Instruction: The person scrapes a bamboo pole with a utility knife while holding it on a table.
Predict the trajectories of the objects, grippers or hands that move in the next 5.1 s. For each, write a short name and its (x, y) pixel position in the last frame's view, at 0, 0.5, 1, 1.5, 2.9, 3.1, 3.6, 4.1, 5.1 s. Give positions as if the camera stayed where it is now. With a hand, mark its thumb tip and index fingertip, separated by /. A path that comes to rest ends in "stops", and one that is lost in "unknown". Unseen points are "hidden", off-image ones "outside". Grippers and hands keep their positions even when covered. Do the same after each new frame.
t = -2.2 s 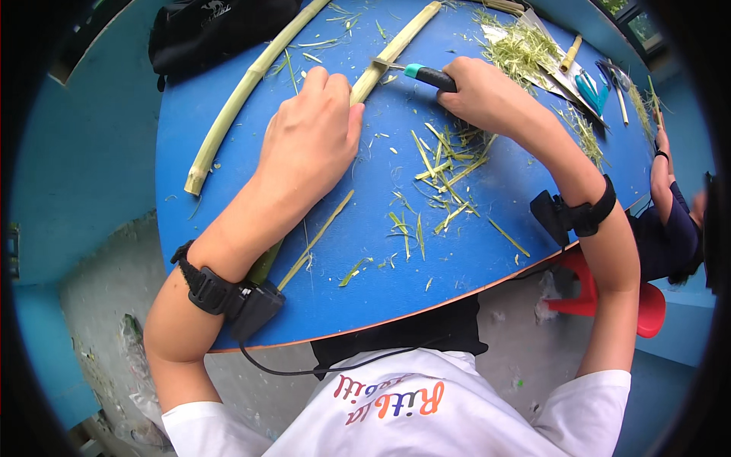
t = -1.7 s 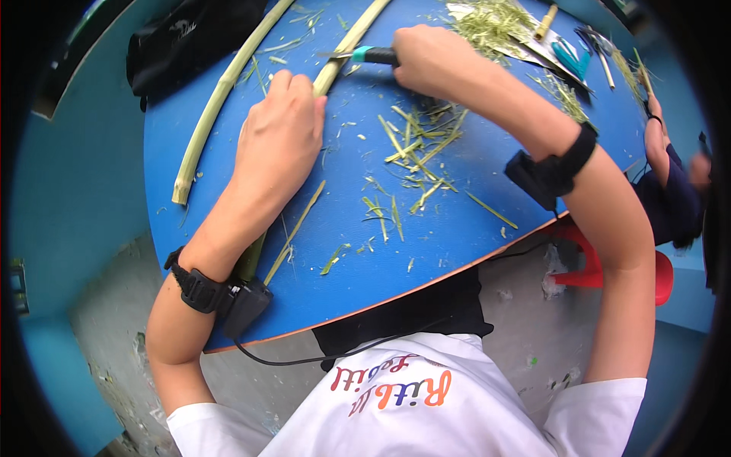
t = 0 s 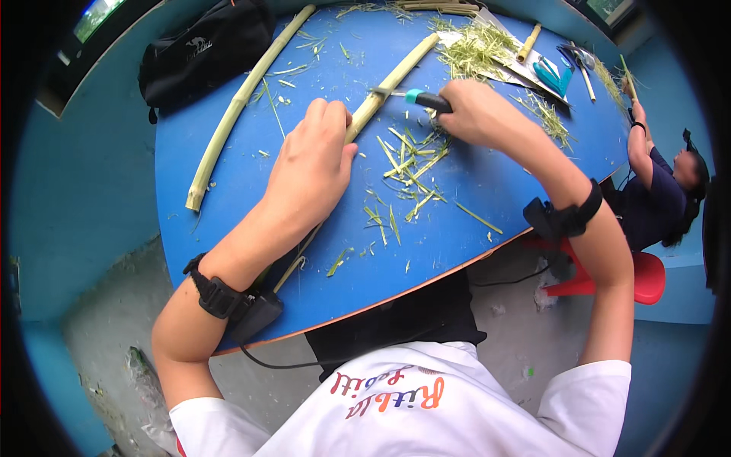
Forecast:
teal and black utility knife: (417, 97) (401, 105) (383, 111) (391, 104) (386, 65) (397, 82) (387, 76) (393, 87) (391, 85)
left hand: (351, 145)/(344, 126) (349, 142)/(337, 125) (358, 137)/(332, 132) (357, 136)/(331, 130) (349, 131)/(324, 129) (347, 133)/(323, 131) (352, 131)/(331, 126) (351, 135)/(335, 122) (345, 139)/(334, 122)
right hand: (451, 114)/(457, 113) (404, 114)/(429, 115) (384, 121)/(417, 125) (386, 109)/(414, 116) (379, 73)/(408, 83) (392, 87)/(419, 101) (375, 78)/(413, 95) (390, 92)/(422, 104) (387, 87)/(421, 102)

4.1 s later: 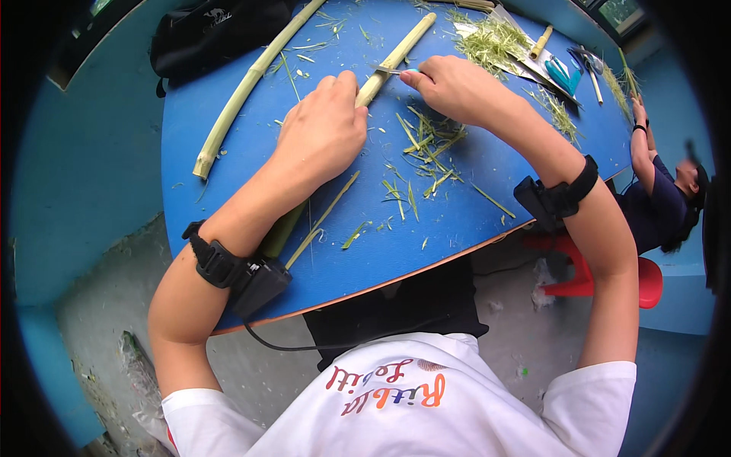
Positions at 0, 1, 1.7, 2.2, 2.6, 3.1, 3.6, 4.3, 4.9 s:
partly scraped bamboo pole: (367, 94) (362, 103) (362, 101) (381, 103) (368, 112) (364, 105) (363, 106) (359, 108) (353, 109)
teal and black utility knife: (408, 72) (406, 70) (413, 70) (417, 53) (424, 72) (417, 97) (399, 106) (409, 103) (399, 68)
left hand: (365, 114)/(349, 101) (359, 117)/(348, 100) (358, 118)/(348, 102) (376, 128)/(363, 109) (370, 128)/(358, 107) (369, 111)/(346, 109) (373, 113)/(339, 124) (368, 123)/(326, 137) (359, 122)/(328, 136)
right hand: (405, 76)/(434, 91) (402, 71)/(433, 89) (409, 71)/(434, 87) (413, 74)/(423, 67) (419, 88)/(437, 88) (415, 111)/(439, 109) (396, 108)/(431, 120) (403, 108)/(437, 122) (396, 73)/(426, 84)

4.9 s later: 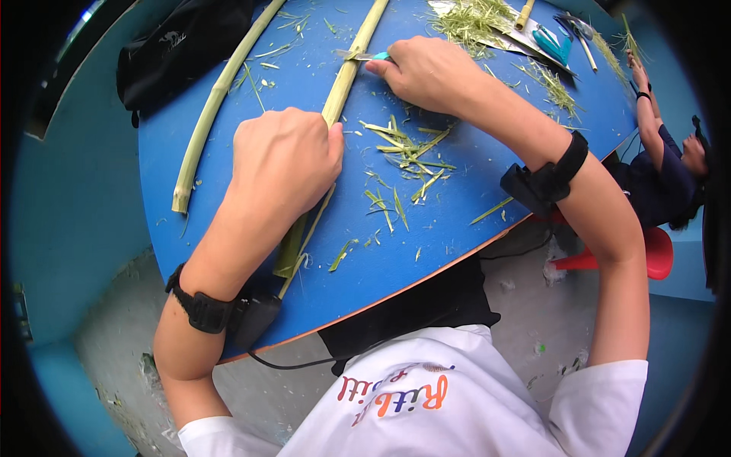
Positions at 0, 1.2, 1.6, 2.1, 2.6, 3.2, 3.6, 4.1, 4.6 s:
teal and black utility knife: (380, 56) (355, 31) outside (386, 52) (393, 54) (390, 51) (393, 52) (384, 50) (385, 50)
left hand: (341, 123)/(310, 141) (347, 122)/(308, 146) (345, 130)/(315, 152) (351, 128)/(312, 151) (343, 128)/(315, 147) (346, 126)/(313, 145) (352, 124)/(310, 147) stops
right hand: (377, 62)/(412, 69) (357, 54)/(362, 45) (394, 13)/(405, 15) (401, 65)/(417, 63) (408, 67)/(422, 64) (408, 64)/(418, 59) (410, 66)/(421, 62) (404, 59)/(413, 57) (407, 62)/(413, 59)

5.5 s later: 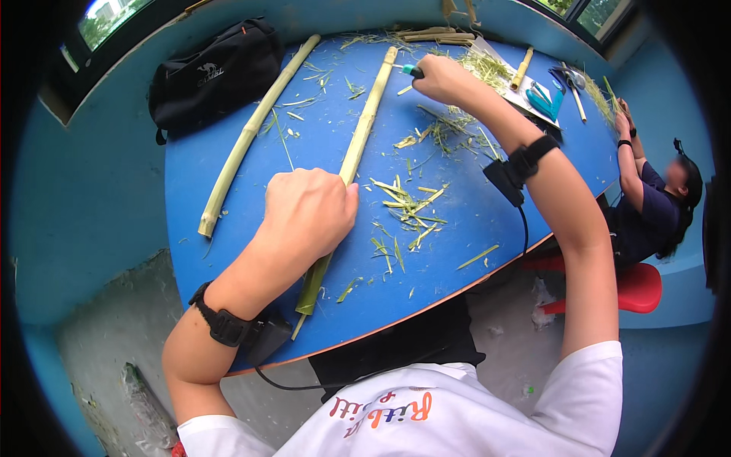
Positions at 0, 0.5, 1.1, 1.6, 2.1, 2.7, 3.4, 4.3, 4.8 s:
partly scraped bamboo pole: (349, 167) (346, 166) (361, 191) (357, 191) (360, 196) (360, 192) (327, 186) (338, 169) (342, 192)
teal and black utility knife: (410, 70) (425, 69) (410, 95) (396, 97) (413, 93) (403, 95) (385, 120) (393, 91) (389, 114)
left hand: (360, 189)/(324, 208) (353, 176)/(317, 187) (365, 213)/(368, 163) (362, 215)/(361, 186) (359, 222)/(365, 170) (358, 221)/(372, 167) (335, 159)/(309, 177) (347, 175)/(316, 201) (347, 182)/(317, 201)
right hand: (421, 85)/(428, 84) (419, 88)/(436, 94) (400, 100)/(427, 111) (391, 99)/(415, 109) (406, 97)/(431, 111) (394, 102)/(421, 109) (379, 129)/(411, 135) (385, 99)/(412, 107) (382, 123)/(414, 124)

